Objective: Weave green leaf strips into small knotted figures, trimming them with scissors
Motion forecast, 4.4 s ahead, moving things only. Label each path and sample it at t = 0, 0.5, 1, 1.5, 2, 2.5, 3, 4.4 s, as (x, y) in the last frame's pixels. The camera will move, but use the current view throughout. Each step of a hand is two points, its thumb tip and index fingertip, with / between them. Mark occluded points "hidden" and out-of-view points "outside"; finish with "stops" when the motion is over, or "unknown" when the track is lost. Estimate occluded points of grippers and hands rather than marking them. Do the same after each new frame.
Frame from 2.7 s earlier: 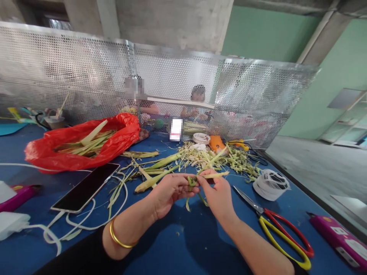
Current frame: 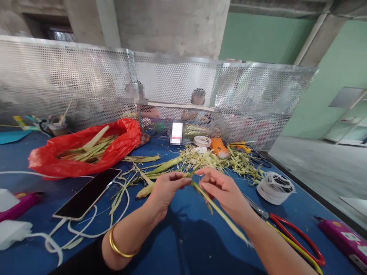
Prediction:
left hand: (158, 180)/(154, 181) (160, 184)/(156, 185) (155, 178)/(150, 179) (159, 183)/(155, 182) (158, 183)/(155, 183) (158, 182)/(153, 182) (157, 183)/(154, 183) (160, 189)/(164, 186)
right hand: (166, 183)/(161, 181) (162, 191)/(162, 199) (171, 182)/(160, 177) (169, 179)/(170, 194) (168, 189)/(173, 204) (168, 184)/(174, 200) (165, 192)/(174, 210) (164, 184)/(169, 193)

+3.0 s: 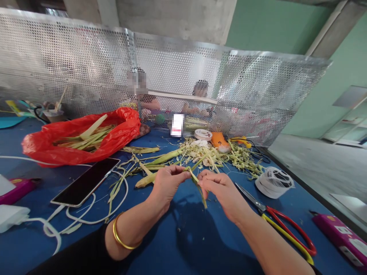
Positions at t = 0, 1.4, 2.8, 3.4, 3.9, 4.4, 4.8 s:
knotted green leaf strip: (194, 178) (194, 179) (200, 189) (194, 176) (192, 175) (189, 172) (196, 175)
left hand: (157, 174)/(154, 174) (160, 181)/(164, 178) (168, 180)/(161, 192) (160, 172)/(156, 177) (160, 169)/(161, 172) (158, 167)/(156, 165) (162, 172)/(160, 175)
right hand: (165, 183)/(173, 201) (164, 176)/(168, 185) (170, 173)/(169, 168) (177, 169)/(174, 166) (150, 186)/(153, 197) (162, 185)/(158, 191) (166, 176)/(164, 179)

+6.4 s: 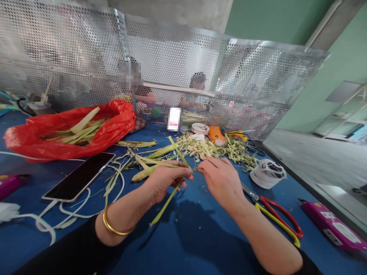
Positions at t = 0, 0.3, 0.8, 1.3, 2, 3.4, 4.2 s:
knotted green leaf strip: (190, 170) (191, 167) (190, 169) (198, 182) (197, 184) (188, 167) (191, 169)
left hand: (159, 171)/(156, 173) (155, 164)/(154, 168) (151, 164)/(156, 168) (164, 178)/(163, 183) (167, 181)/(166, 192) (157, 163)/(156, 167) (158, 170)/(157, 165)
right hand: (166, 166)/(166, 173) (168, 163)/(167, 169) (170, 164)/(164, 167) (160, 168)/(166, 175) (161, 169)/(161, 173) (164, 170)/(161, 172) (161, 176)/(159, 181)

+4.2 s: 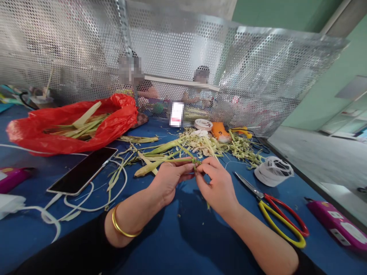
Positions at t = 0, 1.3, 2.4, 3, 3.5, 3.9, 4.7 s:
knotted green leaf strip: (196, 166) (195, 166) (187, 163) (188, 161) (188, 167) (201, 189) (181, 158)
left hand: (162, 166)/(161, 161) (160, 163)/(159, 160) (155, 155)/(156, 159) (156, 158)/(155, 161) (157, 160)/(155, 162) (172, 192)/(172, 199) (149, 154)/(153, 158)
right hand: (165, 172)/(162, 178) (162, 173)/(163, 178) (164, 170)/(157, 171) (162, 173)/(155, 169) (159, 177)/(153, 172) (159, 172)/(159, 169) (154, 180)/(153, 187)

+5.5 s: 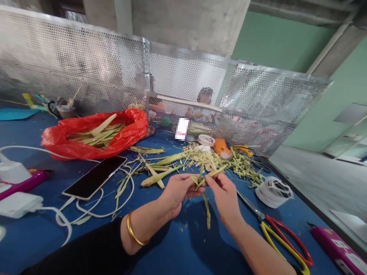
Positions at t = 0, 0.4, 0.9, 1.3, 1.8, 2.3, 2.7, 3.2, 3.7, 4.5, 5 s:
knotted green leaf strip: (200, 183) (200, 182) (203, 184) (200, 183) (192, 182) (197, 182) (203, 186) (199, 181) (195, 178) stops
left hand: (167, 177)/(168, 181) (169, 178)/(171, 179) (167, 184)/(169, 177) (167, 180)/(165, 177) (161, 176)/(158, 175) (165, 184)/(164, 182) (171, 191)/(172, 193) (168, 180)/(162, 187) (166, 179)/(163, 185) (167, 183)/(161, 184) (164, 178)/(159, 180)
right hand: (172, 177)/(171, 182) (170, 176)/(171, 184) (171, 174)/(174, 183) (171, 175)/(173, 186) (161, 191)/(154, 188) (166, 184)/(163, 188) (170, 179)/(170, 183) (172, 180)/(167, 176) (174, 181)/(168, 174) (173, 176)/(169, 173) (175, 181)/(176, 189)

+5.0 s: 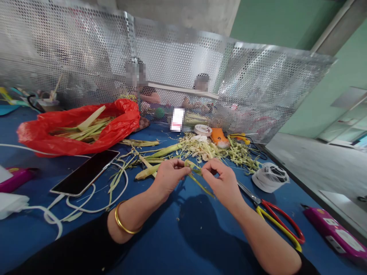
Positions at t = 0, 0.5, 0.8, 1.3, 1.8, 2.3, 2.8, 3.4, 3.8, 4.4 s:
knotted green leaf strip: (190, 167) (190, 167) (193, 171) (195, 180) (203, 181) (205, 189) (203, 185) (190, 170) (190, 170) (187, 164)
left hand: (158, 169)/(154, 170) (157, 169)/(153, 170) (157, 176)/(152, 157) (159, 181)/(158, 156) (163, 186)/(163, 167) (174, 195)/(170, 203) (177, 189)/(168, 200) (163, 169)/(161, 172) (163, 171)/(161, 174) (161, 169)/(158, 170)
right hand: (170, 171)/(171, 179) (168, 174)/(170, 182) (166, 173)/(168, 182) (159, 175)/(160, 180) (168, 165)/(169, 171) (172, 161)/(174, 168) (170, 162)/(168, 168) (165, 171)/(163, 177) (169, 165)/(166, 169) (161, 173)/(163, 169)

